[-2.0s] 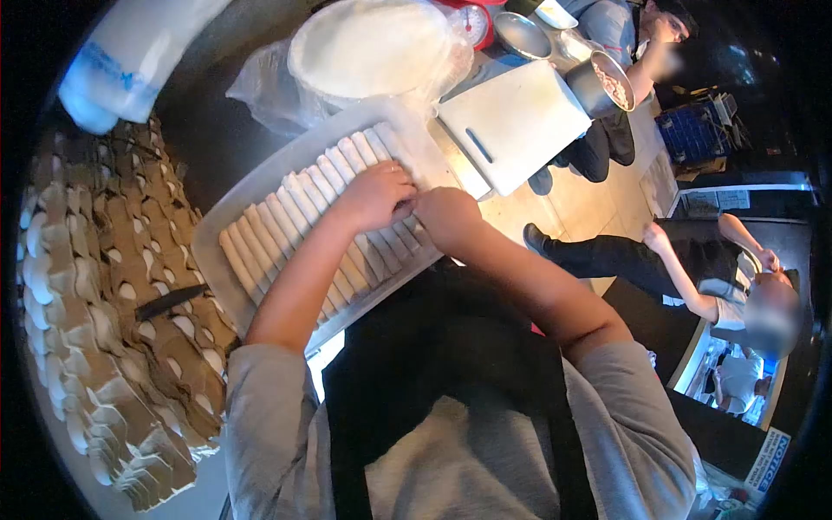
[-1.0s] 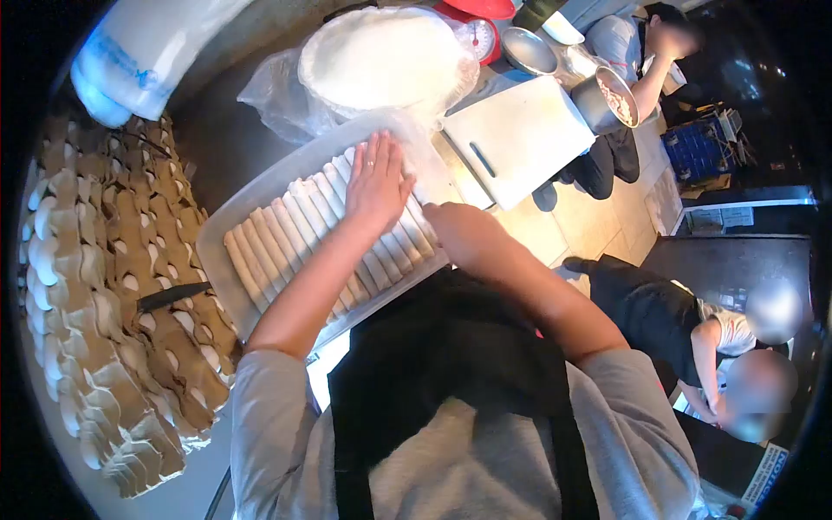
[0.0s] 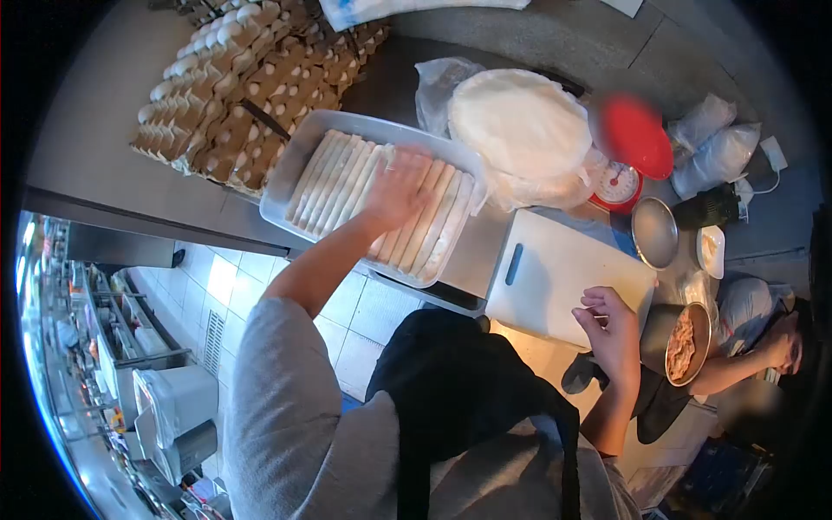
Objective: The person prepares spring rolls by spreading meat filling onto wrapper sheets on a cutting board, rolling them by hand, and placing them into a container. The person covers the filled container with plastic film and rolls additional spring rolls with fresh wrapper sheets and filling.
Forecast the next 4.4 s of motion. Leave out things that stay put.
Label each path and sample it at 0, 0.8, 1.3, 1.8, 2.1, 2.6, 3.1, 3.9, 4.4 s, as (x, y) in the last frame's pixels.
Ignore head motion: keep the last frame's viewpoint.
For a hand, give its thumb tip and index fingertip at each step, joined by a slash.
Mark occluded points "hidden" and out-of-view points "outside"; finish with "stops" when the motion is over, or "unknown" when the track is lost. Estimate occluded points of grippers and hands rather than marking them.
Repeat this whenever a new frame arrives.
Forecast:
clear plastic film sheet: hidden (770, 173) (742, 155) (792, 141) hidden (292, 139) (295, 196) (359, 188) (357, 189)
left hand: (428, 194)/(417, 153) (386, 166)/(367, 139) (430, 245)/(388, 214) (498, 247)/(466, 204) (671, 233)/(610, 89) (418, 247)/(404, 228) (332, 284)/(343, 266) (316, 140)/(306, 134) (313, 166)/(318, 150)
right hand: (577, 311)/(588, 295) (712, 303)/(715, 296) (737, 138)/(739, 133) unknown

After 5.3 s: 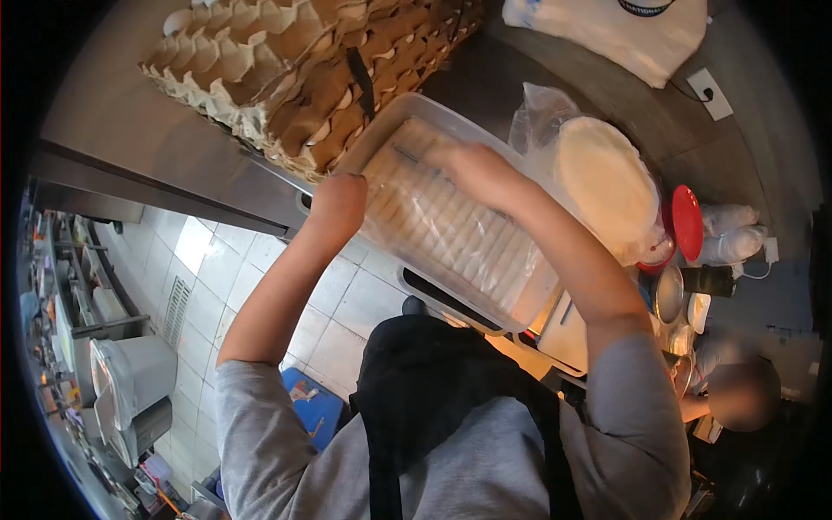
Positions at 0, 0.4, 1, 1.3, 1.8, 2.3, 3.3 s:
clear plastic film sheet: (449, 221) (439, 221) (462, 216) (463, 214) (452, 218) (435, 226) (474, 212)
left hand: (350, 202)/(353, 199) (356, 203)/(359, 187) (416, 199)/(419, 142) (413, 203)/(417, 145) (417, 198)/(424, 141) (368, 216)/(355, 220) (397, 214)/(398, 197)
right hand: (448, 168)/(436, 169) (409, 134)/(401, 125) (521, 274)/(521, 247) (503, 268)/(502, 253) (511, 309)/(502, 309) (419, 152)/(402, 137) (534, 270)/(531, 270)

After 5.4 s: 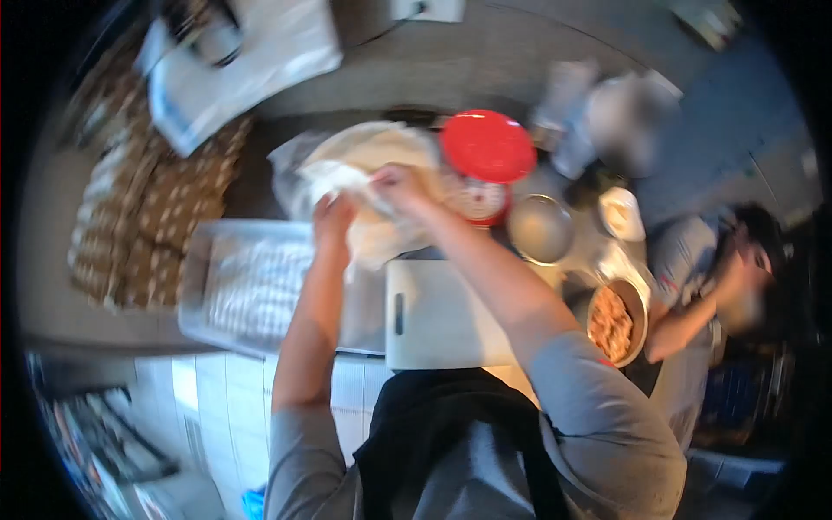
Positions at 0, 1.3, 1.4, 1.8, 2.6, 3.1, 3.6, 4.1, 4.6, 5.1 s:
round spring roll wrapper: (361, 175) (355, 169) (358, 169) (346, 160) (477, 155) (503, 298) (497, 328) (498, 329) (486, 314) (496, 317)
left hand: (338, 198)/(342, 199) (364, 201)/(339, 186) (371, 210)/(339, 186) (364, 210)/(360, 177) (409, 202)/(402, 216) (411, 238)/(449, 242) (435, 308)/(440, 311) (445, 317)/(460, 318) (421, 327)/(427, 323) (435, 320)/(439, 322)
right hand: (366, 183)/(367, 182) (373, 209)/(373, 211) (372, 210)/(372, 214) (382, 147)/(385, 145) (544, 99)/(534, 90) (532, 362)/(527, 358) (456, 346)/(464, 331) (466, 358)/(460, 331) (472, 373)/(470, 366) (452, 348)/(455, 335)

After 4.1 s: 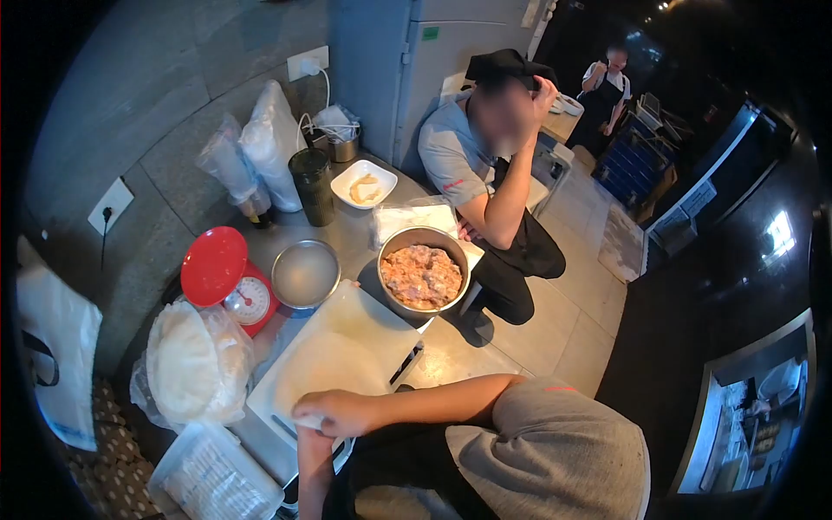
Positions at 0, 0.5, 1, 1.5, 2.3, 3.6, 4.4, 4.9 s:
round spring roll wrapper: (331, 380) (326, 373) (331, 369) (311, 367) (317, 379) (332, 379) (317, 391) (301, 425)
round spring roll wrapper: hidden hidden hidden hidden hidden (340, 341) (353, 350) (271, 293)
left hand: (297, 407)/(311, 395) (301, 424)/(304, 416) (297, 414)/(303, 411) (287, 407)/(299, 392) (300, 422)/(298, 410) (311, 396)/(310, 386) (273, 395)/(272, 385) (294, 469)/(292, 463)
right hand: (321, 425)/(296, 414) (360, 420)/(352, 417) (326, 420)/(317, 410) (351, 420)/(344, 419) (317, 424)/(306, 405) (336, 359)/(329, 352) (382, 326)/(362, 318) (235, 250)/(207, 249)

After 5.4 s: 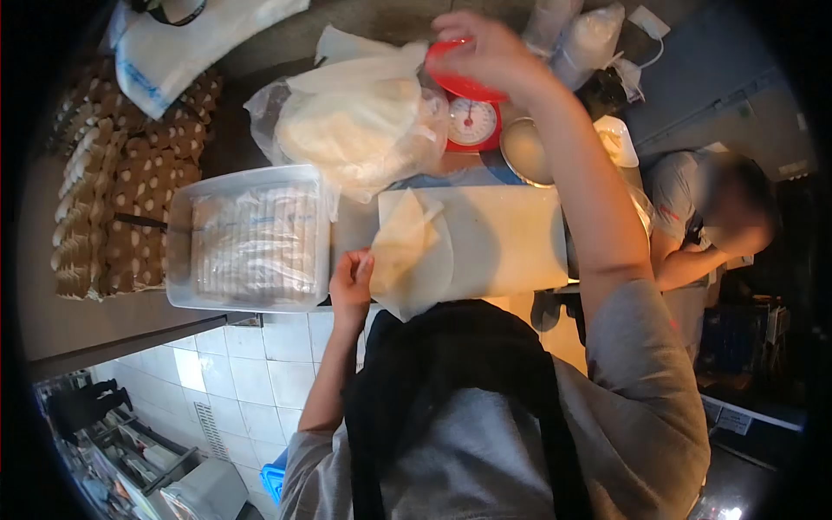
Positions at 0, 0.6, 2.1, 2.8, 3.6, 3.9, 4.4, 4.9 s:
round spring roll wrapper: (411, 250) (485, 250) (472, 241) stops
portion of meat filling: hidden hidden hidden hidden (615, 249) (639, 244) (607, 120) (481, 59)
left hand: (368, 258)/(368, 258) (453, 212)/(459, 215) (412, 267)/(413, 217) (595, 248)/(588, 223) (598, 213)/(596, 200) (590, 196)/(586, 174) (430, 244)/(420, 222) (431, 245)/(420, 223)
right hand: (434, 60)/(436, 27) (526, 230)/(533, 217) (538, 253)/(535, 230) (626, 255)/(623, 248) (602, 250)/(613, 231) (634, 244)/(642, 227) (618, 91)/(612, 90) (490, 46)/(498, 45)

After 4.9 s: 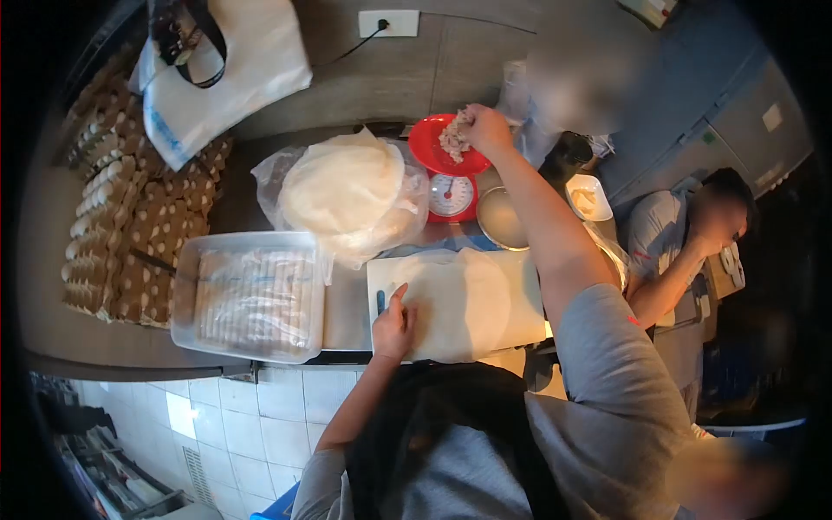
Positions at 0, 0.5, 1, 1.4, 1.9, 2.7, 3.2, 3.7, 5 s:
portion of meat filling: (455, 136) (465, 141) (465, 141) (457, 141) (462, 218) (469, 318) (464, 314) (459, 314) (436, 318)
left hand: (414, 308)/(404, 287) (419, 308)/(411, 287) (405, 307)/(397, 291) (398, 305)/(390, 291) (409, 310)/(395, 292) (468, 335)/(470, 289) (451, 331)/(453, 281) (444, 330)/(451, 315) (427, 335)/(428, 316)
right hand: (463, 123)/(470, 122) (589, 192)/(586, 198) (591, 246)/(593, 241) (460, 153)/(454, 121) (466, 248)/(452, 218) (508, 306)/(508, 305) (520, 317)/(515, 302) (480, 329)/(471, 324) (453, 325)/(451, 319)

